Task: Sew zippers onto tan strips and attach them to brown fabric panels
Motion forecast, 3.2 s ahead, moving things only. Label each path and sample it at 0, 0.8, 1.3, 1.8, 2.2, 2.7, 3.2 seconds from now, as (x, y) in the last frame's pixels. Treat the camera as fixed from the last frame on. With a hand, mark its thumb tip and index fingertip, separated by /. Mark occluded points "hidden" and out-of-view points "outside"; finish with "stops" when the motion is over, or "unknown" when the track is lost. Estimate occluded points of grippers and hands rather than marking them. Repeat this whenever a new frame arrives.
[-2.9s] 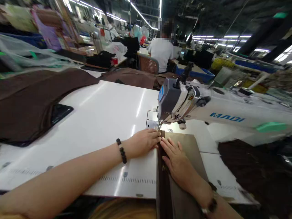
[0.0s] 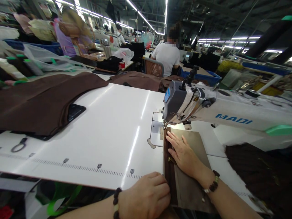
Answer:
tan fabric strip with brown zipper: (186, 168) (184, 166) (179, 144) (179, 143) (184, 147) (185, 165) (187, 168)
brown fabric panel with slit: (46, 100) (46, 100) (26, 96) (32, 99) (9, 102) (102, 154) (124, 139)
left hand: (171, 205)/(167, 206) (173, 208)/(166, 202) (61, 109)/(56, 112) (39, 96)/(36, 97) (87, 105)/(88, 111) (140, 176)/(142, 147) (140, 173)/(154, 159)

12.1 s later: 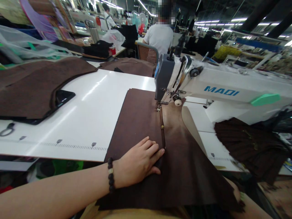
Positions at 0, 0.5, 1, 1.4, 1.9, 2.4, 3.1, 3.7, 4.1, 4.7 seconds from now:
tan fabric strip with brown zipper: hidden (187, 123) (188, 123) (186, 120) (185, 115) (184, 111) hidden hidden hidden hidden
brown fabric panel with slit: (158, 151) (158, 147) (159, 144) (157, 140) (155, 129) (153, 121) (152, 113) (152, 113) (153, 110) (152, 108)
left hand: (161, 173)/(164, 151) (162, 171)/(164, 151) (162, 167)/(164, 151) (162, 160)/(163, 145) (160, 145)/(161, 134) (158, 132)/(161, 126) (157, 132)/(160, 118) (162, 134)/(161, 121) (160, 127)/(161, 118) (160, 122)/(159, 115)

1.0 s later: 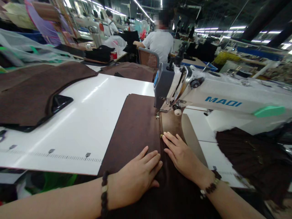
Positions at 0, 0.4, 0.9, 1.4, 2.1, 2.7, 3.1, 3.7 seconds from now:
tan fabric strip with brown zipper: (188, 133) (186, 130) (185, 124) (184, 119) hidden hidden hidden hidden
brown fabric panel with slit: (157, 155) (156, 150) (153, 138) (152, 129) (151, 120) (152, 120) (152, 117) (151, 115)
left hand: (161, 183)/(162, 163) (160, 174)/(162, 157) (159, 156)/(160, 144) (157, 142)/(160, 135) (156, 141)/(159, 126) (161, 144)/(161, 129) (159, 136)/(160, 126) (159, 131)/(159, 122)
right hand: (167, 148)/(160, 137) (167, 142)/(161, 131) (164, 131)/(161, 123) (164, 123)/(160, 116) (161, 120)/(160, 118) (162, 119)/(160, 120) (163, 118)/(161, 121) (165, 118)/(161, 120)

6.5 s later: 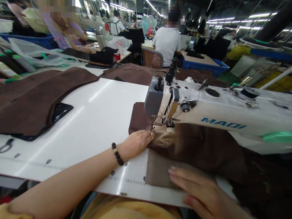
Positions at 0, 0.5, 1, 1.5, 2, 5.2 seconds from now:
brown fabric panel with slit: (187, 141) (182, 137) (182, 139) (183, 135) (181, 142) (174, 144)
left hand: (148, 140)/(152, 141) (149, 126)/(153, 128) (152, 135)/(154, 138) (154, 128)/(159, 131) (159, 141)/(155, 142) (155, 149)/(150, 132)
right hand: (187, 194)/(176, 176) (155, 156)/(156, 138) (154, 158)/(153, 140) unknown

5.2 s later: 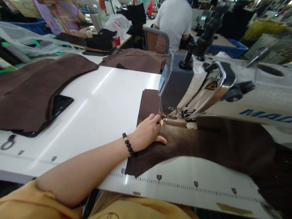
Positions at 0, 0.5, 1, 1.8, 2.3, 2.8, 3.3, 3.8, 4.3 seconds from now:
brown fabric panel with slit: (189, 139) (189, 137) (189, 136) (186, 138) (186, 136) (185, 136) (184, 134) (178, 159) (177, 162)
left hand: (167, 144)/(160, 125) (167, 143)/(160, 125) (167, 144)/(160, 125) (166, 143)/(160, 125) (167, 142)/(160, 124) (167, 140)/(162, 122) (164, 136)/(162, 120) (167, 144)/(165, 131) (166, 145)/(167, 129)

